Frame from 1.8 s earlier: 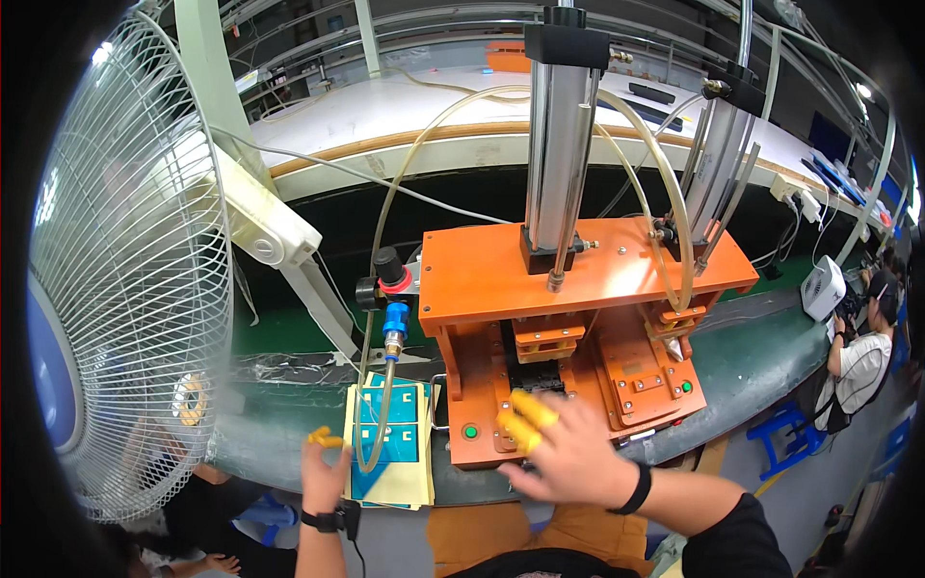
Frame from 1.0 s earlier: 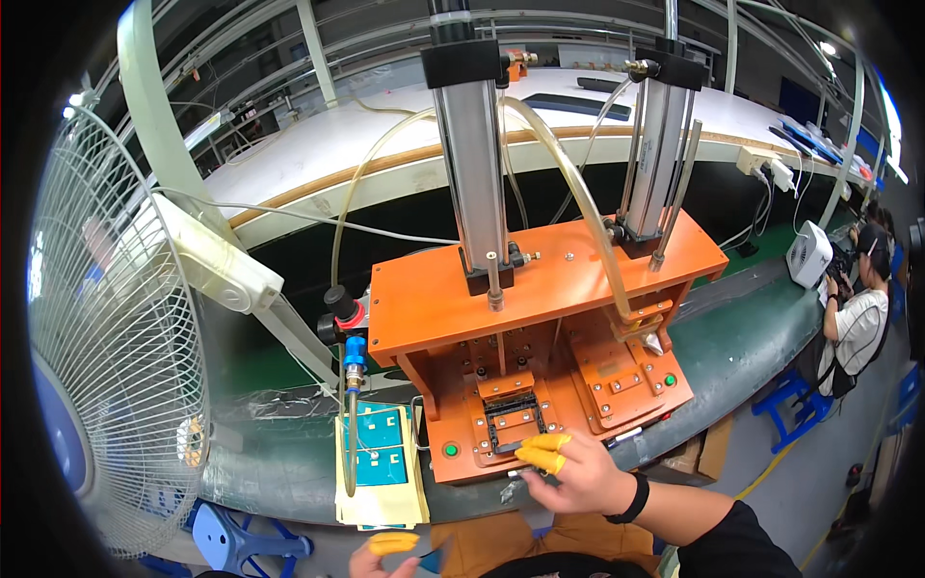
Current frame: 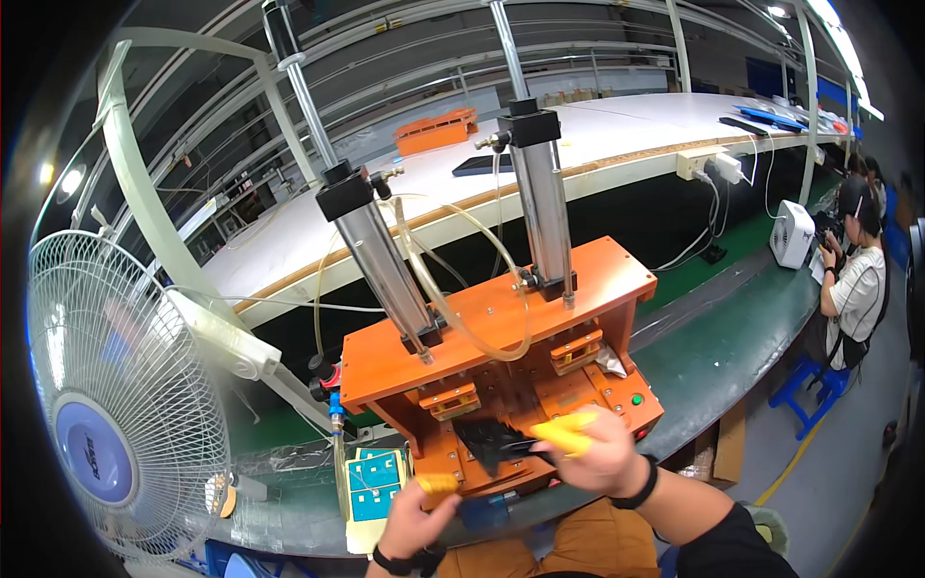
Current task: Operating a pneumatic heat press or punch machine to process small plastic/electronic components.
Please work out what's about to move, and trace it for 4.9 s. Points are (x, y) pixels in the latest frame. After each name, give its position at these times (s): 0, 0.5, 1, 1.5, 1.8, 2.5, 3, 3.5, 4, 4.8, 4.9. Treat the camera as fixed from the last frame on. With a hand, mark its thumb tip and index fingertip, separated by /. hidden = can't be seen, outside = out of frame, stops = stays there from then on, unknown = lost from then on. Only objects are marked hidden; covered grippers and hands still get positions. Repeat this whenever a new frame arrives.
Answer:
black plastic frame: (494, 442) (710, 377) (659, 377) stops
black plastic frame: hidden hidden hidden hidden hidden (574, 465) (480, 440) (476, 442) (484, 451) (476, 451) (476, 450)
blue adhesive film: (484, 512) (471, 433) (471, 425) (476, 428) (472, 427) (458, 425) hidden hidden hidden hidden hidden
blue adhesive film: (376, 501) (376, 501) (376, 501) (376, 501) (376, 501) (376, 501) (377, 501) (345, 488) (294, 510) (388, 518) (393, 518)
left hand: (456, 497)/(451, 484) (442, 403)/(440, 384) (434, 401)/(443, 390) (441, 428)/(437, 412) (451, 469)/(442, 444) (413, 525)/(393, 507) (412, 516)/(393, 502) (328, 479)/(325, 477) (280, 515)/(280, 509) (486, 548)/(487, 532) (486, 547)/(487, 531)
right hand: (545, 446)/(547, 435) (749, 414)/(744, 414) (688, 413)/(690, 422) (607, 337)/(598, 319) (612, 319)/(609, 303) (625, 506)/(626, 489) (493, 480)/(479, 464) (469, 489)/(460, 447) (448, 533)/(440, 503) (489, 483)/(480, 458) (488, 482)/(480, 458)

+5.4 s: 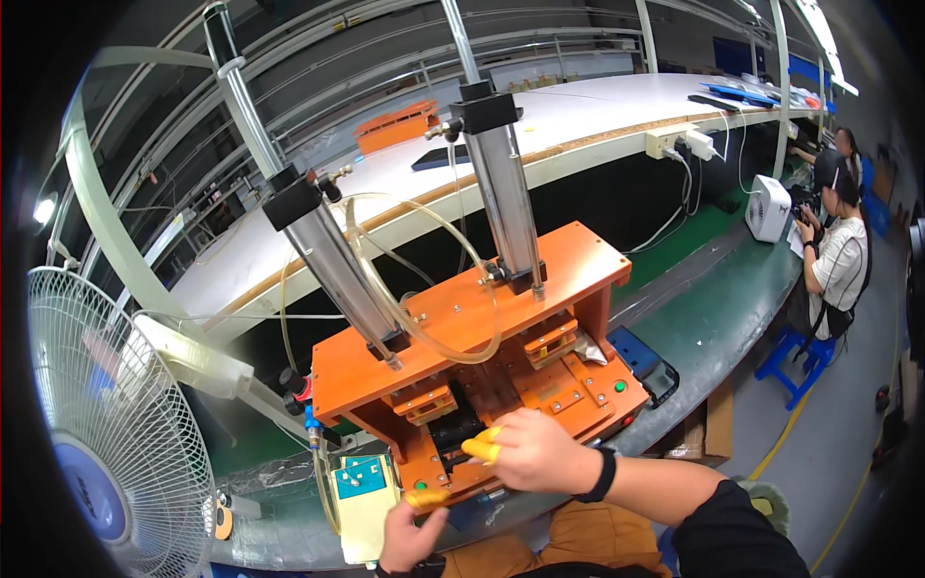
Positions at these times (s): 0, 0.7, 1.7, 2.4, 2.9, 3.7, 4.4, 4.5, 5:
black plastic frame: (457, 431) (711, 336) (672, 333) stops
black plastic frame: hidden hidden hidden (689, 334) (459, 442) (448, 438) (459, 450) stops
blue adhesive film: (470, 513) (447, 428) (442, 452) (463, 435) hidden hidden hidden hidden hidden
blue adhesive film: (360, 477) (360, 477) (360, 477) (360, 477) (366, 472) (355, 479) (365, 508) (366, 511) (391, 526)
yellow backing sheet: (367, 510) hidden hidden (367, 505) (374, 507) (359, 512) (370, 534) (371, 538) (414, 557)
left hand: (443, 511)/(442, 494) (420, 393)/(421, 378) (427, 399)/(428, 386) (402, 521)/(390, 507) (408, 548)/(390, 531) (366, 541)/(364, 535) (374, 569)/(369, 565) (378, 572)/(372, 568) outside/(437, 576)
right hand: (486, 464)/(477, 453) (748, 365)/(742, 364) (577, 315)/(569, 299) (713, 331)/(710, 336) (512, 495)/(491, 486) (467, 495)/(449, 452) (433, 537)/(420, 495) (435, 541)/(423, 499) (426, 540)/(424, 545)

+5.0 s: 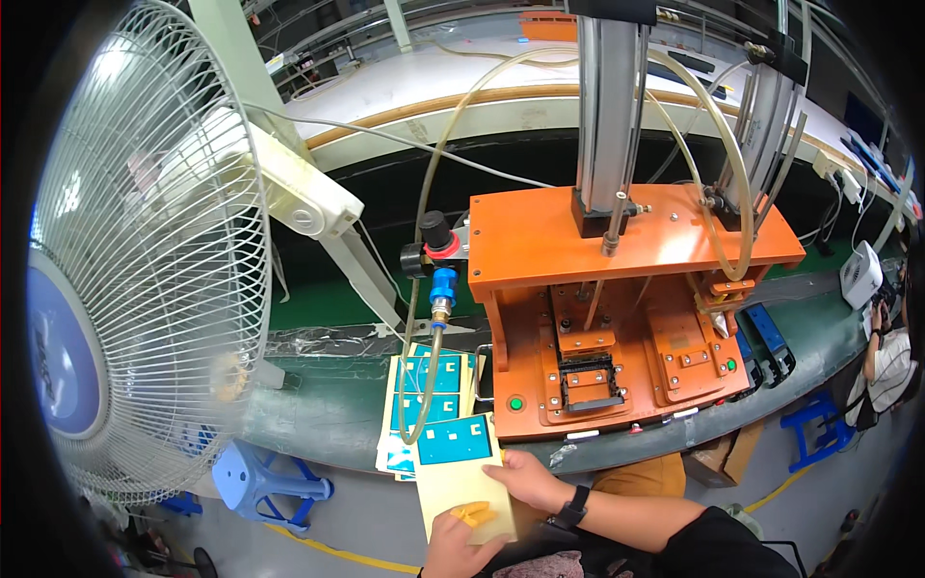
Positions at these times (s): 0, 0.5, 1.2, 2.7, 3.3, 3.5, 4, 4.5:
black plastic frame: (588, 380) (588, 380) (588, 380) (785, 396) (794, 350) (777, 332) (786, 337) (786, 337)
blue adhesive film: (452, 439) (481, 477) (659, 472) (570, 346) (589, 336) (599, 332) (688, 312) (688, 312)
yellow backing sheet: (462, 481) (523, 493) (706, 557) hidden hidden hidden hidden hidden
left hand: (498, 530)/(488, 512) (507, 495)/(498, 481) (576, 488)/(581, 479) (527, 311)/(530, 282) (538, 315)/(538, 288) (544, 318)/(539, 290) (560, 410)/(549, 367) (584, 418)/(569, 373)
right hand: (483, 464)/(475, 468) (533, 504)/(551, 498) (719, 565)/(715, 559) (812, 438)/(807, 434) (804, 389)/(799, 387) (794, 370)/(789, 374) (797, 338)/(797, 345) (733, 280)/(731, 275)

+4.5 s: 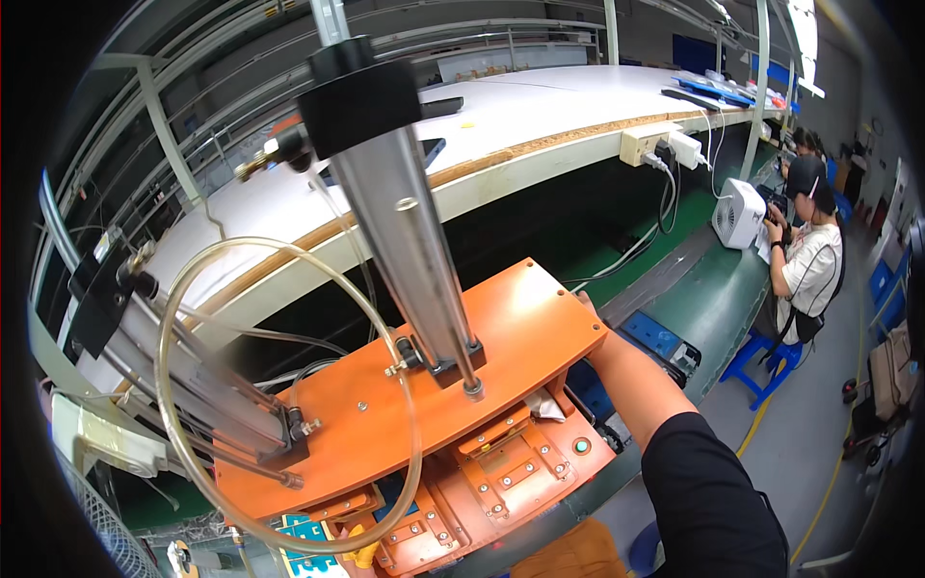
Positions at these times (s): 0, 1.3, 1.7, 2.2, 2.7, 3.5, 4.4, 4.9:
black plastic frame: hidden (369, 548) (365, 544) (366, 546) (366, 546) (380, 547) (670, 321) (634, 326)
blue adhesive film: hidden outside outside outside outside outside (360, 513) (362, 515)
left hand: (406, 573)/(367, 544) outside outside outside outside outside (274, 473)/(293, 458) (320, 493)/(316, 477)
right hand: (533, 321)/(530, 315) (409, 574)/(385, 569) outside/(368, 544) outside outside (417, 569)/(416, 565) (709, 351)/(700, 348) (667, 343)/(674, 354)

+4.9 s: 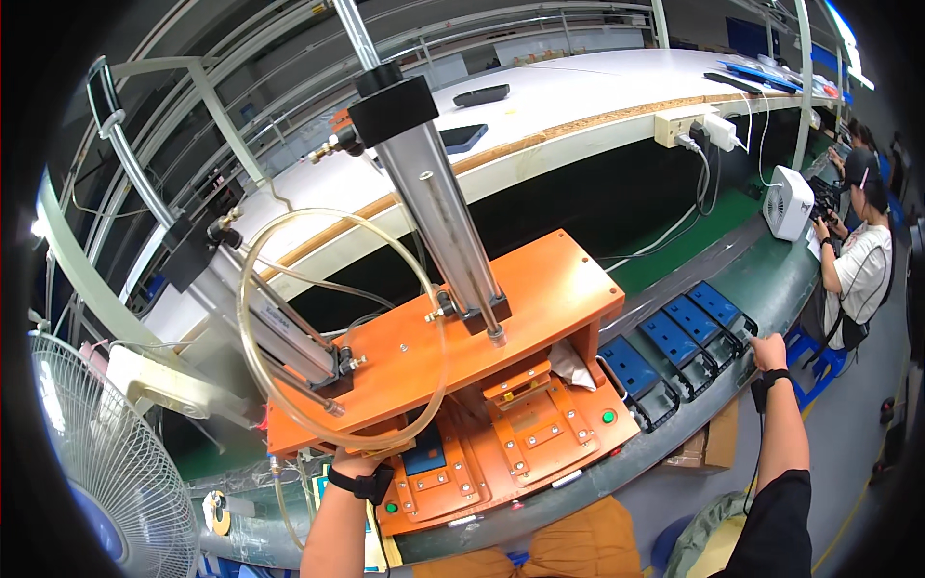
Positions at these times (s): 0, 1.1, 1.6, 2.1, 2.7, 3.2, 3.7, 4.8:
black plastic frame: hidden hidden (705, 472) (398, 499) (414, 477) (422, 481) stops
blue adhesive film: (339, 522) (339, 522) (339, 522) (346, 518) (350, 519) (291, 509) outside (408, 564)
left hand: (389, 425)/(389, 410) (411, 443)/(408, 428) (368, 528)/(359, 516) (384, 530)/(361, 515) (354, 518)/(339, 511) (263, 501)/(257, 499) outside/(310, 576) (396, 566)/(387, 551)
right hand: (752, 337)/(756, 350) (620, 308)/(610, 302) (791, 462)/(816, 389) (458, 552)/(415, 552) (430, 514)/(419, 472) (396, 571)/(372, 539) (418, 566)/(399, 544) (448, 506)/(441, 496)

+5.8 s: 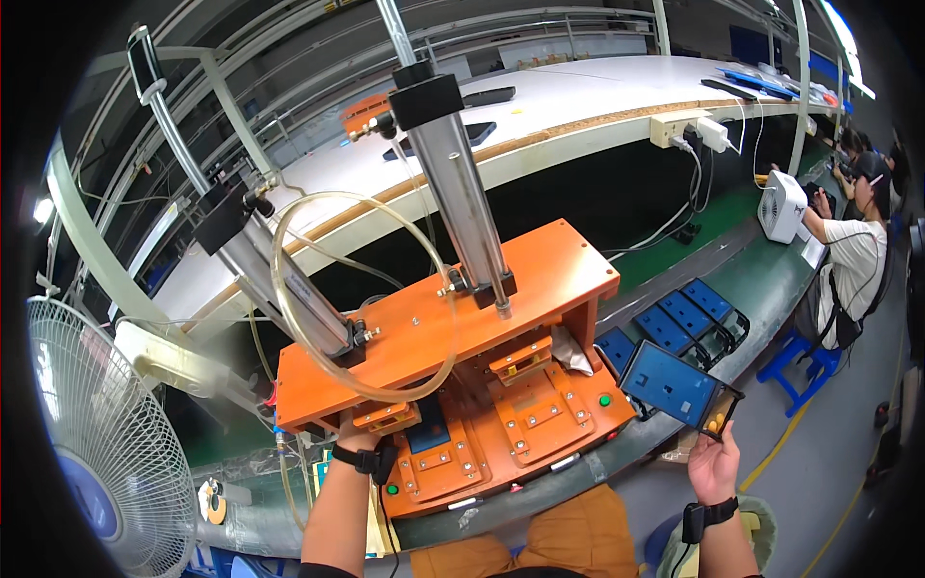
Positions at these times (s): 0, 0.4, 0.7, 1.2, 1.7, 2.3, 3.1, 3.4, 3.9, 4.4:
black plastic frame: (669, 335) (669, 335) (669, 335) (669, 335) (669, 335) (669, 348) (651, 330) (637, 327) stops
black plastic frame: (695, 322) (695, 322) (695, 322) (695, 322) (695, 322) (695, 322) (674, 312) (664, 311) stops
black plastic frame: (679, 389) (721, 346) (763, 309) (740, 297) stops
blue adhesive film: (426, 425) (401, 429) (416, 420) (429, 423) stops
left hand: (354, 381)/(371, 378) (334, 458)/(341, 445) (377, 446)/(369, 422) (404, 481)/(385, 452) (418, 484)/(399, 458) (418, 484)/(409, 464) (421, 489)/(413, 470) (422, 487)/(415, 470) stops
right hand: (734, 419)/(723, 418) (765, 391)/(757, 388) (787, 342)/(780, 341) (761, 319)/(761, 330) (693, 372)/(709, 347) (657, 396)/(679, 383) (648, 367)/(663, 366) (637, 365)/(656, 333) (641, 375)/(676, 337) (733, 335)/(750, 322)

